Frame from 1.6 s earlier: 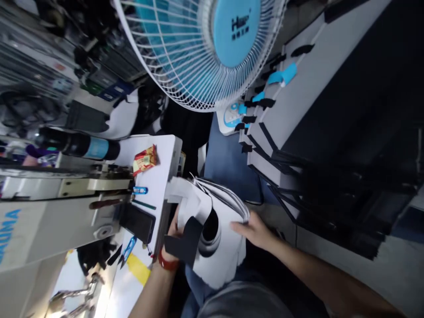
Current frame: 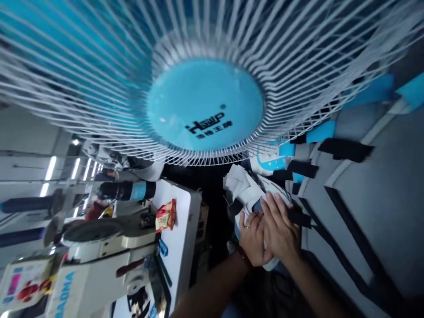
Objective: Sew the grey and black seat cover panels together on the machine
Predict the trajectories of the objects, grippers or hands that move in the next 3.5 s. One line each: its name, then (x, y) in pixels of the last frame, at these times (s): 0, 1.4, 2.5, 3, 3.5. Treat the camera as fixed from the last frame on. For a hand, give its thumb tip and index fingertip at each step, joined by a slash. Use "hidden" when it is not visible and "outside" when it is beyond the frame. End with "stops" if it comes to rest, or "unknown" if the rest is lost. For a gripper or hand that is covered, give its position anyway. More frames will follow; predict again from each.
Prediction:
stack of light grey fabric pieces with black tabs: (255, 201) hidden (229, 290) stops
stack of light grey fabric pieces with black tabs: hidden outside outside outside (237, 227)
left hand: (273, 247)/(268, 220) outside outside outside outside

